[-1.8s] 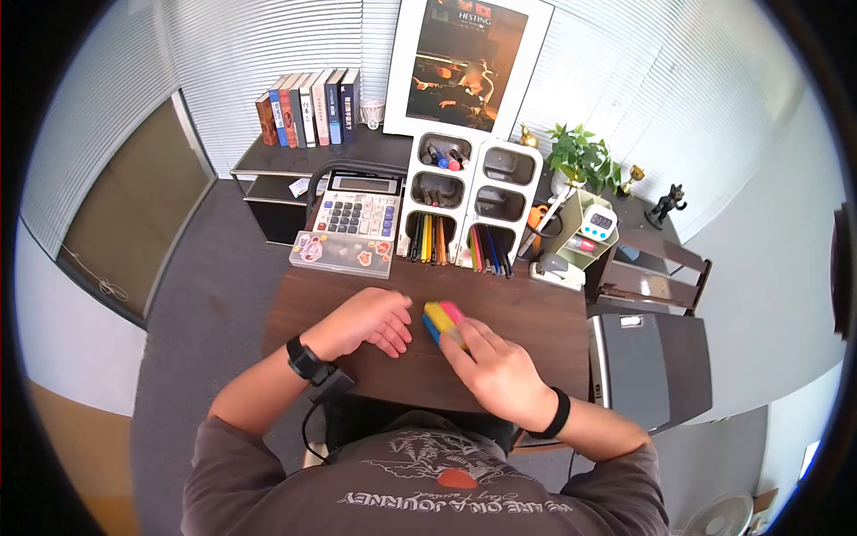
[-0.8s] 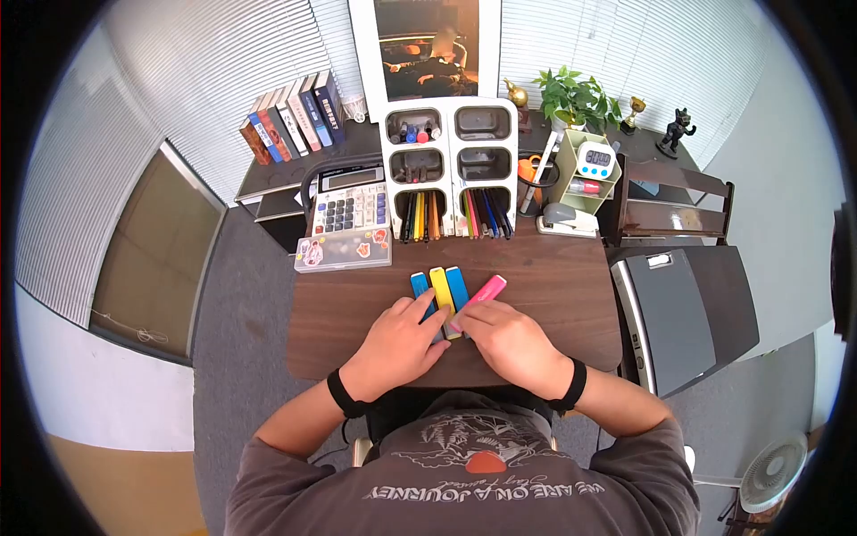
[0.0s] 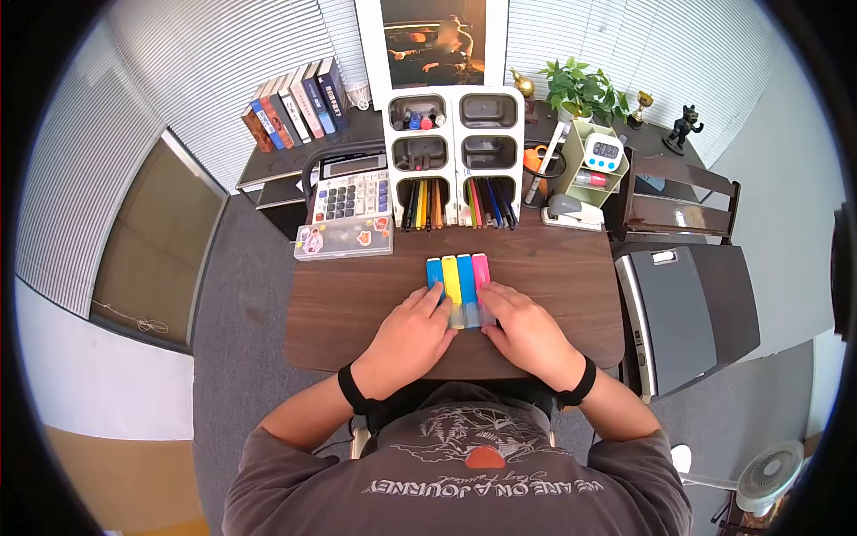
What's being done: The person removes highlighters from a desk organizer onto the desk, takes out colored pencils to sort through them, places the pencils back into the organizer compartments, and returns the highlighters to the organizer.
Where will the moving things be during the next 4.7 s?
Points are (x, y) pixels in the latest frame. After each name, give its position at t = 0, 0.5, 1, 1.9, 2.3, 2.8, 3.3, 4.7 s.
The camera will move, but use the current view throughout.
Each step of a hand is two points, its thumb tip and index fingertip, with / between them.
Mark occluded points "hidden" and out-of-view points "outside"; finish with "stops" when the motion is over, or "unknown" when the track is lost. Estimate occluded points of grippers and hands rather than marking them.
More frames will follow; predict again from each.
blue highlighter: (435, 279) (436, 253) (435, 245) (430, 256) stops
yellow highlighter: (453, 288) (453, 264) (451, 258) stops
blue highlighter: (467, 288) (466, 262) (465, 256) (458, 247) stops
pink highlighter: (482, 279) (481, 253) (480, 247) (480, 259) stops
bunch of yellow and dark colored pencils: (423, 204) (423, 204) (423, 204) (423, 204) (423, 204) (424, 207) (426, 210) (416, 280)
bunch of blue and dark colored pencils: (490, 204) (490, 204) (490, 204) (490, 204) (490, 204) (491, 205) (488, 204) (474, 276)
left hand: (452, 333)/(448, 300) (445, 302)/(447, 274) (444, 294)/(448, 266) (419, 274)/(416, 257) (396, 201)/(436, 214) (420, 197)/(440, 201) (434, 207)/(448, 210) (435, 321)/(445, 314)
right hand: (491, 325)/(485, 296) (480, 296)/(482, 288) (477, 291)/(482, 282) (508, 261)/(510, 251) (517, 198)/(478, 216) (499, 195)/(474, 199) (484, 202)/(475, 206) (466, 310)/(456, 303)

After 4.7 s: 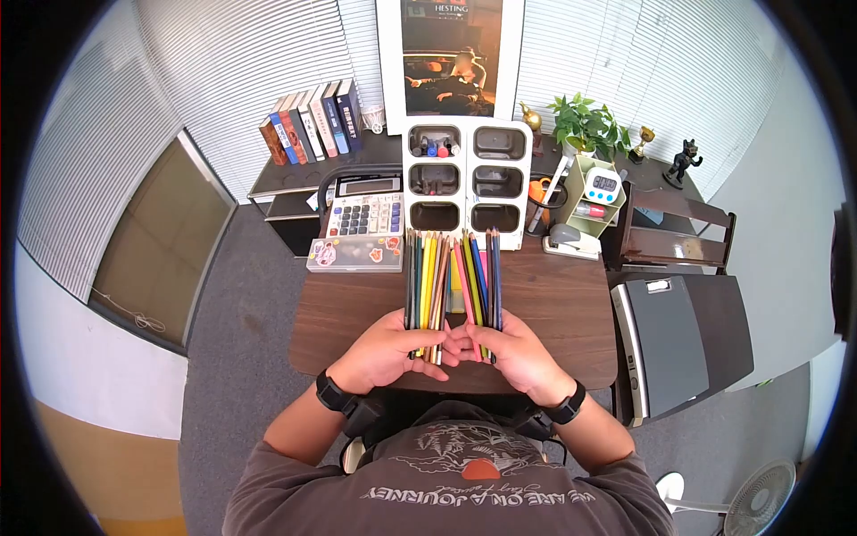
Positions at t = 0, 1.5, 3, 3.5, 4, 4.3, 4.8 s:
bunch of yellow and dark colored pencils: (426, 295) (465, 294) (561, 260) (543, 265) (544, 264) (540, 265) (494, 281)
bunch of blue and dark colored pencils: (479, 293) (484, 291) (568, 263) (550, 267) (550, 266) (546, 267) (505, 280)
left hand: (441, 333)/(450, 328) (479, 343)/(485, 309) (502, 301)/(492, 293) (482, 264)/(485, 267) (480, 265)/(484, 269) (487, 272)/(489, 271) (516, 265)/(524, 258)
right hand: (471, 324)/(462, 318) (471, 317)/(470, 308) (543, 233)/(552, 242) (519, 256)/(531, 257) (520, 265)/(526, 264) (516, 269)/(521, 270) (480, 292)/(483, 293)

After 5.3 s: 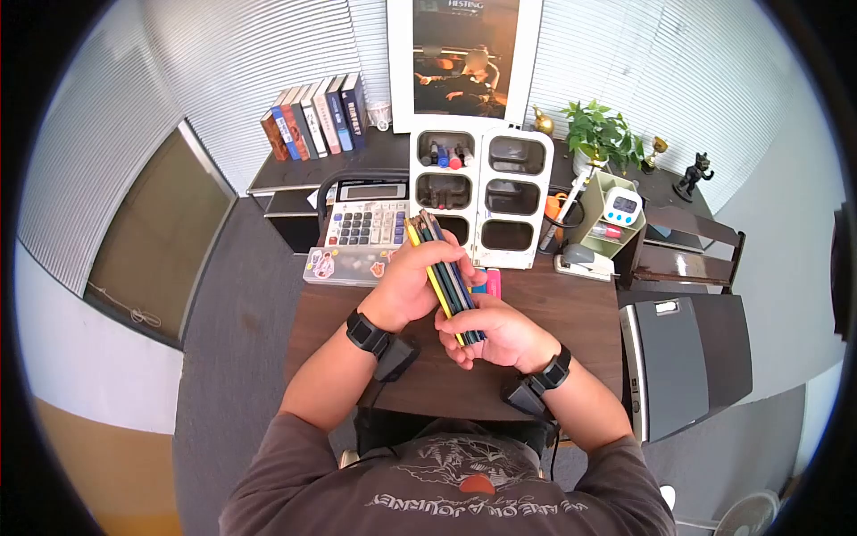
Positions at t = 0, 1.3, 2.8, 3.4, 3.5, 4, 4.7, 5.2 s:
bunch of yellow and dark colored pencils: (441, 279) (440, 274) (457, 303) (476, 323) (476, 325) (468, 329) (466, 326) (465, 322)
bunch of blue and dark colored pencils: (453, 277) (452, 270) (482, 299) (503, 321) (501, 323) (494, 327) (494, 324) (492, 318)
left hand: (458, 251)/(461, 250) (454, 242)/(461, 243) (482, 281)/(498, 271) (508, 306)/(517, 290) (506, 309)/(515, 296) (497, 320)/(507, 300) (493, 317)/(505, 296) (491, 308)/(504, 290)
right hand: (448, 324)/(446, 325) (463, 306)/(447, 326) (483, 326)/(464, 345) (504, 355)/(495, 369) (503, 357)/(493, 371) (494, 367)/(491, 379) (499, 387)/(497, 369) (502, 385)/(496, 371)

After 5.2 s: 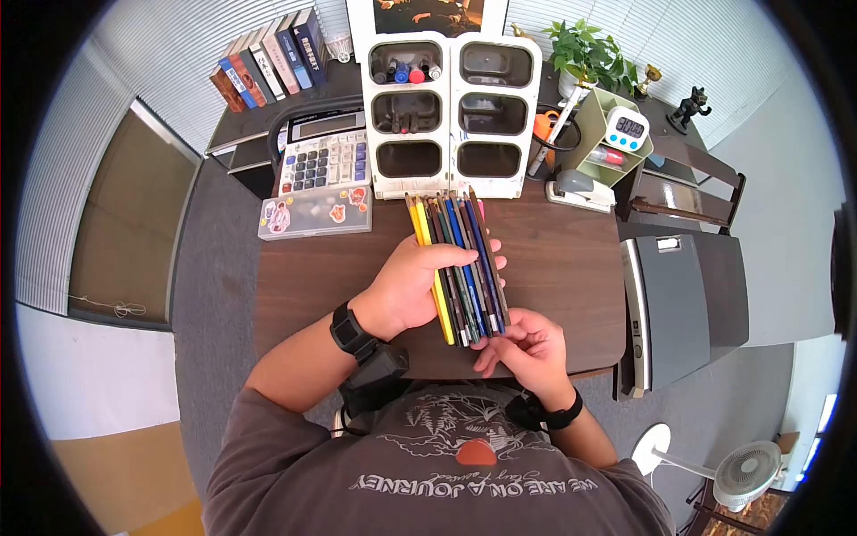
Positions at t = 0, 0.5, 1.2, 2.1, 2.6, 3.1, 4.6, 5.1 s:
left hand: (475, 253)/(489, 228) (474, 252)/(489, 227) (474, 259)/(488, 234) (471, 254)/(484, 224) (477, 268)/(488, 237) (477, 268)/(489, 231) (480, 274)/(496, 250) (482, 273)/(496, 251)
right hand: (494, 342)/(486, 326) (496, 334)/(486, 326) (497, 334)/(503, 306) (498, 337)/(506, 309) (499, 327)/(505, 310) (501, 330)/(509, 308) (508, 308)/(513, 293) (488, 328)/(481, 331)

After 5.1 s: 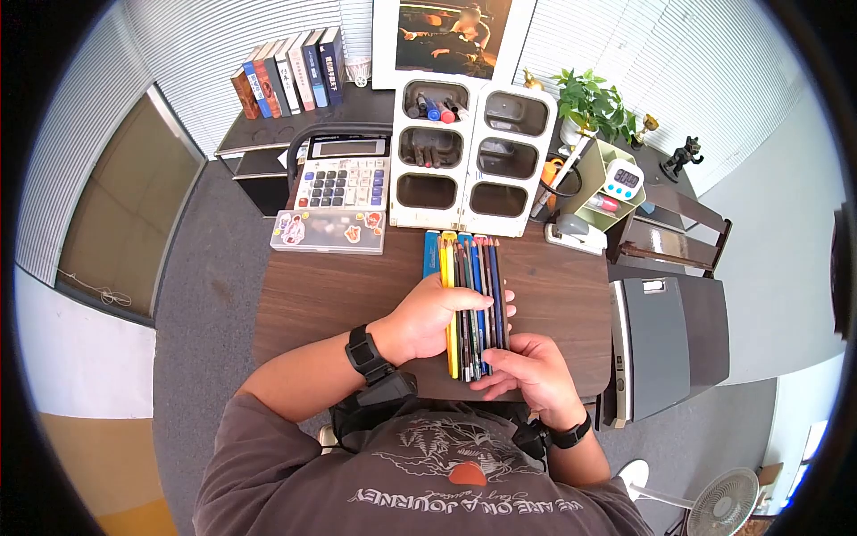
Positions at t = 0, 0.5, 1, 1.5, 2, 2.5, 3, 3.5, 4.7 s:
bunch of yellow and dark colored pencils: (458, 310) (458, 311) (458, 312) (452, 297) (440, 280) (438, 277) (450, 293) stops
bunch of blue and dark colored pencils: (489, 306) (490, 308) (492, 309) (514, 285) (499, 226) (493, 217) stops
pink and green colored pencils: hidden hidden hidden hidden hidden hidden (474, 323) (474, 283) (524, 261)
left hand: (488, 301)/(501, 282) (490, 304)/(504, 279) (489, 305)/(505, 281) (478, 278)/(492, 265) (459, 257)/(475, 248) (452, 250)/(467, 242) (467, 269)/(483, 264) (470, 266)/(490, 265) (462, 256)/(487, 256)
right hand: (490, 351)/(482, 355) (486, 352)/(479, 353) (487, 354)/(479, 357) (511, 326)/(504, 330) (507, 238)/(495, 242) (504, 212)/(487, 223) (495, 308)/(486, 330) (481, 326)/(482, 336) (548, 301)/(535, 322)

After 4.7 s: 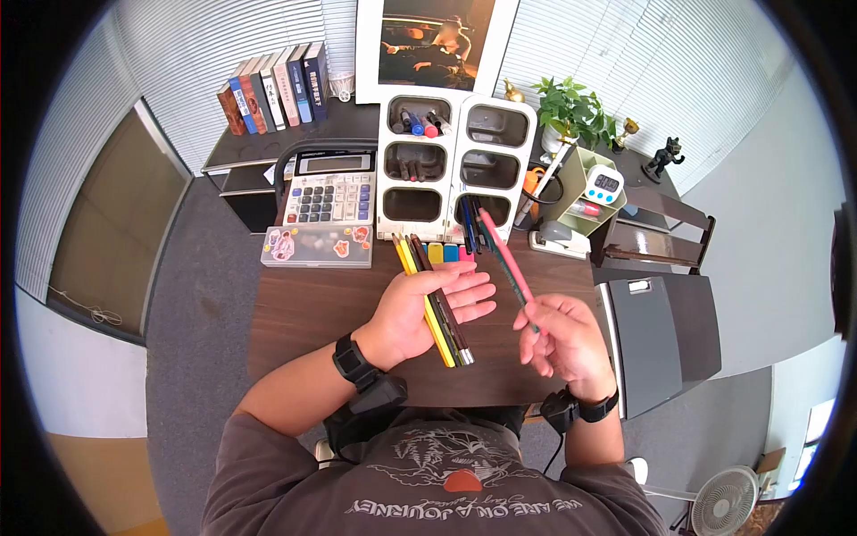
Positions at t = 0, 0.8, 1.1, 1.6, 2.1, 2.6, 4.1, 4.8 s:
bunch of yellow and dark colored pencils: (434, 301) (433, 300) (433, 299) (436, 301) (430, 296) (413, 267) (410, 226) (407, 225)
pink and green colored pencils: (509, 268) (500, 227) stops
left hand: (449, 266)/(474, 265) (452, 271)/(473, 270) (451, 271)/(472, 270) (448, 272)/(470, 265) (448, 266)/(467, 271) (429, 240)/(435, 247) (398, 220)/(428, 224) (402, 222)/(421, 223)
right hand: (534, 305)/(523, 326) (509, 231)/(496, 252) (515, 224)/(493, 248) (479, 316)/(469, 342) (440, 333)/(434, 342) (421, 295)/(410, 310) (420, 248)/(404, 259) (419, 246)/(408, 253)

